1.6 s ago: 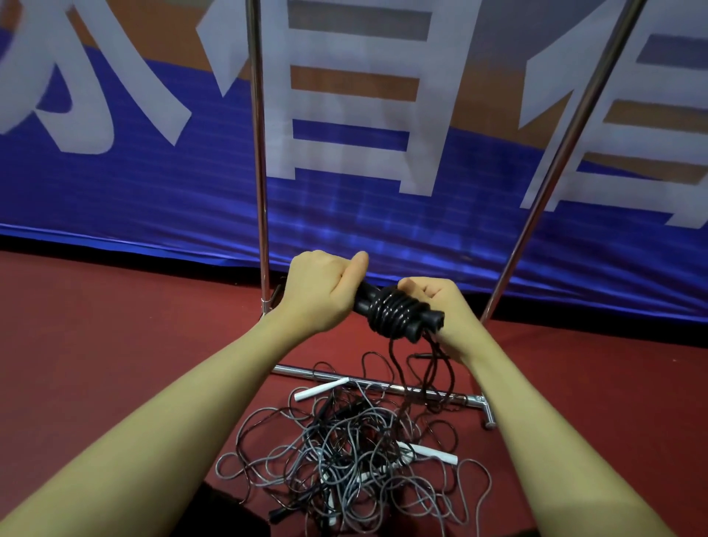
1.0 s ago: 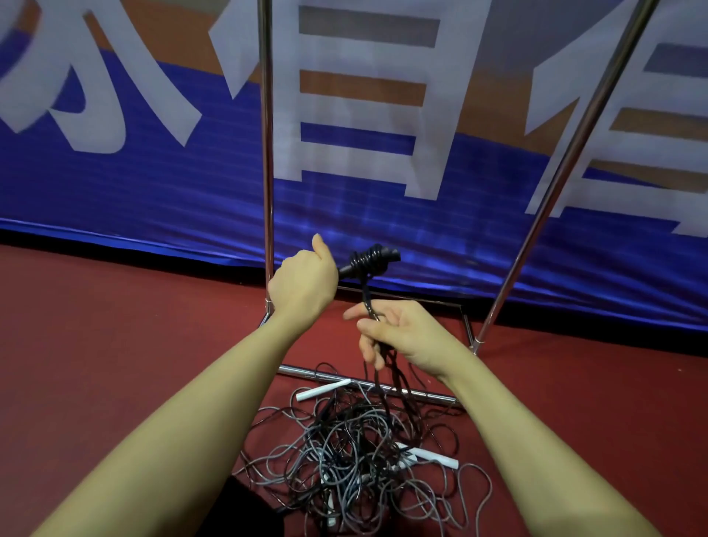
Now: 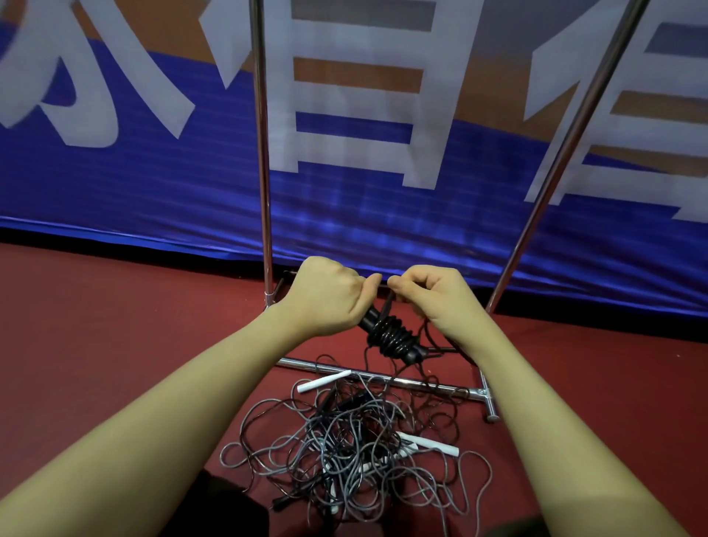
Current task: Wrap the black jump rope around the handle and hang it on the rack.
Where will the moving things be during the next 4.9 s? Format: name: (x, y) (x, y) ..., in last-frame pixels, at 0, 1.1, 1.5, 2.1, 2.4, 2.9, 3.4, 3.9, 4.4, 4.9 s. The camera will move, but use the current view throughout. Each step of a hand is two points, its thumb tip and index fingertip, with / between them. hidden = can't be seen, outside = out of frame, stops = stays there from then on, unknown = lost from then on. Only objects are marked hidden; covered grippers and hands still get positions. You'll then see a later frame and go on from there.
black jump rope: (386, 332) (360, 264) (358, 306) (383, 329) (366, 238) (347, 254) (340, 306) (387, 330) (362, 234) (355, 259)
left hand: (371, 268)/(342, 302) (310, 236)/(305, 256) (347, 258)/(327, 278) (373, 266)/(345, 293) (340, 229)/(339, 249) (295, 241)/(298, 262) (334, 254)/(315, 276) (377, 268)/(347, 297) (321, 221)/(337, 248) (304, 236)/(305, 262)
right hand: (386, 278)/(397, 299) (342, 313)/(340, 333) (356, 313)/(369, 328) (386, 299)/(396, 303) (379, 296)/(374, 297) (340, 338)/(328, 324) (347, 313)/(349, 322) (395, 280)/(398, 286) (367, 287)/(357, 296) (357, 305)/(354, 322)

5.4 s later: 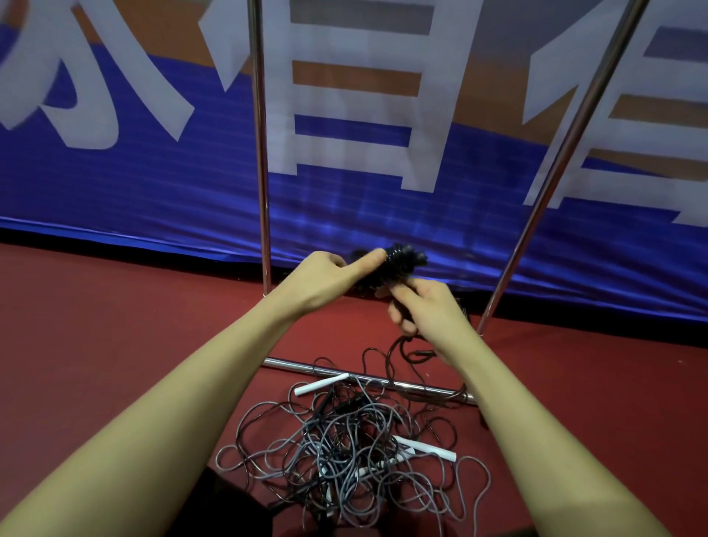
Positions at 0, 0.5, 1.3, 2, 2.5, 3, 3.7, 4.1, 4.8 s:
black jump rope: (387, 267) (357, 239) (355, 234) (326, 228) (343, 266) (387, 336) (368, 228) (345, 238) (360, 315)
left hand: (386, 249)/(346, 280) (342, 213)/(331, 267) (364, 238)/(344, 259) (336, 229)/(310, 253) (348, 266)/(314, 283) (378, 290)/(344, 314) (329, 213)/(327, 241) (301, 224)/(304, 242) (345, 271)/(345, 261)
right hand: (390, 281)/(380, 295) (356, 308)/(342, 306) (369, 299)/(363, 281) (384, 290)/(370, 295) (385, 270)/(381, 276) (404, 250)/(400, 264) (383, 267)/(373, 290) (339, 302)/(331, 330) (355, 301)/(371, 298)

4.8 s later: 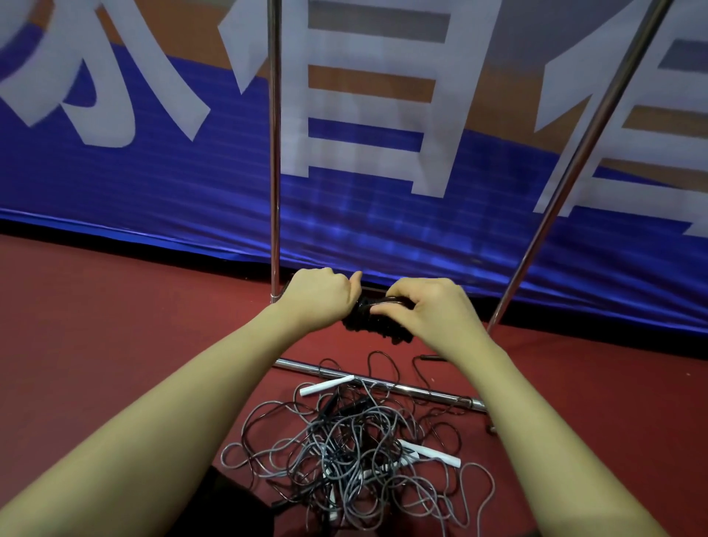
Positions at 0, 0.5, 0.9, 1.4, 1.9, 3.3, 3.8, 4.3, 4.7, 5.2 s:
black jump rope: (372, 317) (384, 328) (393, 291) (405, 257) (396, 256) (395, 251) (390, 270) (396, 251) (400, 267) (404, 271)
left hand: (358, 273)/(357, 263) (376, 276)/(338, 302) (352, 223)/(351, 227) (416, 268)/(398, 228) (397, 265)/(400, 239) (387, 236)/(389, 257) (414, 244)/(408, 272) (401, 242)/(398, 255) (394, 226)/(406, 278) (421, 260)/(404, 271)
right hand: (369, 303)/(384, 300) (381, 305)/(379, 315) (403, 264)/(404, 299) (424, 250)/(405, 271) (414, 273)/(407, 251) (415, 268)/(405, 244) (417, 272)/(409, 250) (415, 262)/(404, 241) (420, 271)/(414, 249) (422, 271)/(413, 252)

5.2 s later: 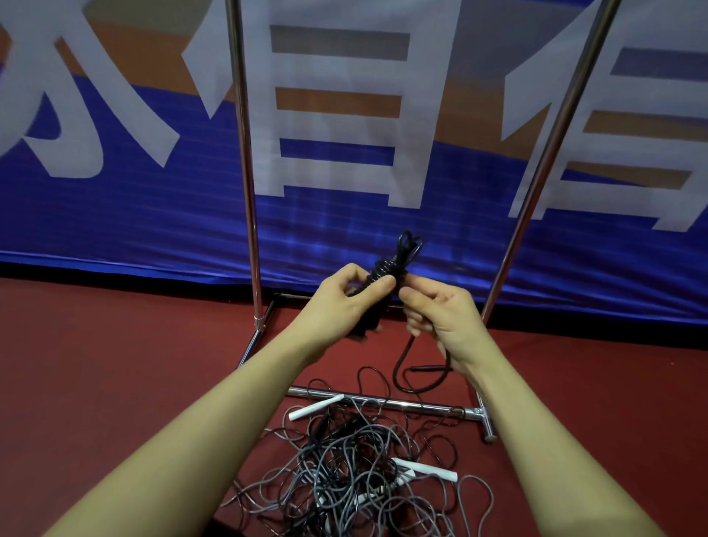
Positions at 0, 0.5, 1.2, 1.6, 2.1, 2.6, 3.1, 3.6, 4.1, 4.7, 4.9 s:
black jump rope: (377, 291) (375, 289) (352, 280) (357, 286) (366, 287) (365, 284) (376, 295) (374, 283) (369, 294) (372, 270) (369, 263)
left hand: (393, 279)/(377, 291) (378, 252)/(374, 298) (371, 259)/(358, 292) (379, 289)/(356, 285) (367, 272)/(371, 273) (381, 282)/(362, 278) (373, 273)/(371, 275) (357, 261)/(370, 286) (386, 263)/(381, 285) (382, 275)/(373, 264) (372, 264)/(370, 261)
right hand: (396, 289)/(386, 271) (388, 309)/(386, 271) (386, 303)/(381, 293) (400, 296)/(400, 302) (403, 290)/(399, 300) (409, 288)/(409, 295) (406, 279)/(415, 289) (394, 286)/(410, 296) (407, 281)/(414, 286) (400, 286)/(411, 282) (402, 286)/(407, 279)

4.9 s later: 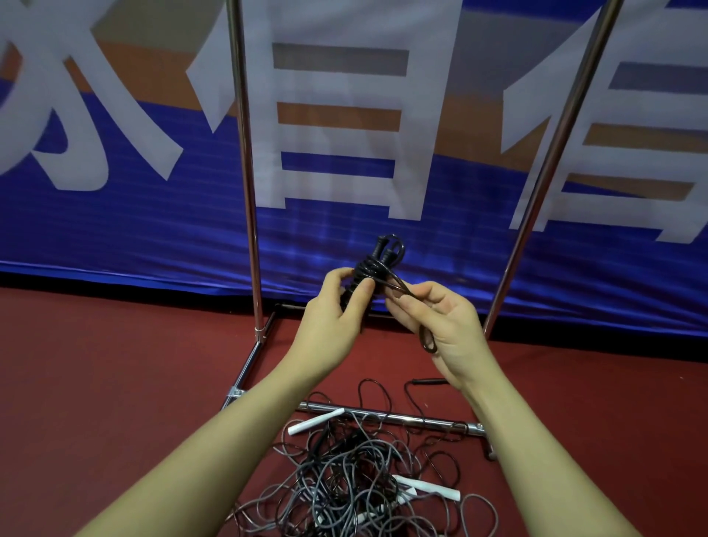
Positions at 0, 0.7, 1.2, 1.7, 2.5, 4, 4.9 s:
black jump rope: (366, 278) (370, 292) (358, 285) (370, 303) (380, 293) (385, 286) (376, 314)
left hand: (369, 279)/(367, 276) (387, 287)/(371, 257) (368, 272)/(364, 254) (363, 276)/(361, 278) (398, 279)/(362, 293) (390, 283)/(381, 288) (379, 263)/(390, 325)
right hand: (399, 302)/(404, 295) (411, 292)/(413, 292) (422, 281)/(414, 283) (421, 288)/(411, 289) (431, 284)/(437, 298) (418, 283)/(430, 293) (399, 290)/(416, 305)

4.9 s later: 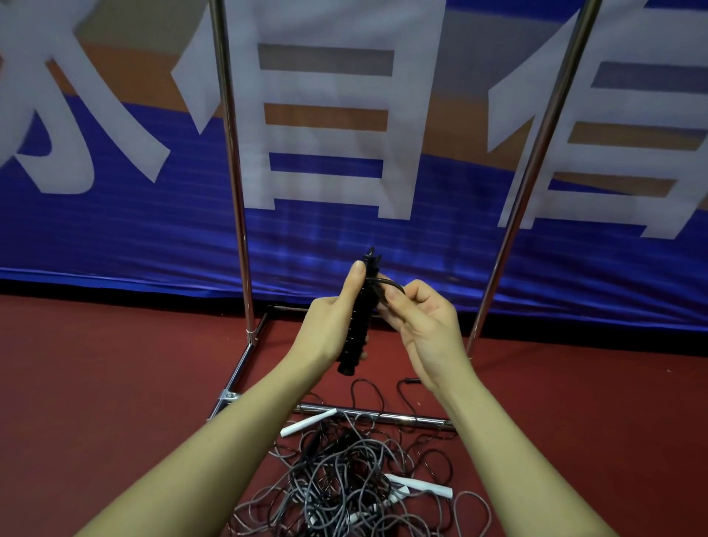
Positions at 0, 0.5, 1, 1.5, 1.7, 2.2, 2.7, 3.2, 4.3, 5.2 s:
black jump rope: (361, 313) (354, 312) (357, 304) (374, 314) (375, 311) (363, 298) (378, 311) (379, 315) (373, 316) (368, 327)
left hand: (362, 263)/(376, 324) (371, 277)/(371, 302) (381, 294)/(372, 301) (392, 320)/(363, 323) (392, 317)/(364, 319) (376, 291)/(362, 306) (376, 307)/(366, 310) (380, 310)/(366, 312) (382, 293)/(364, 306) (385, 289)/(370, 305)
right hand: (383, 289)/(400, 304) (398, 282)/(395, 289) (404, 285)/(412, 283) (388, 303)/(393, 294) (393, 302)/(391, 293) (405, 287)/(409, 286) (391, 303)/(389, 288) (390, 308)/(388, 299) (399, 294)/(390, 282) (391, 287)/(391, 278)

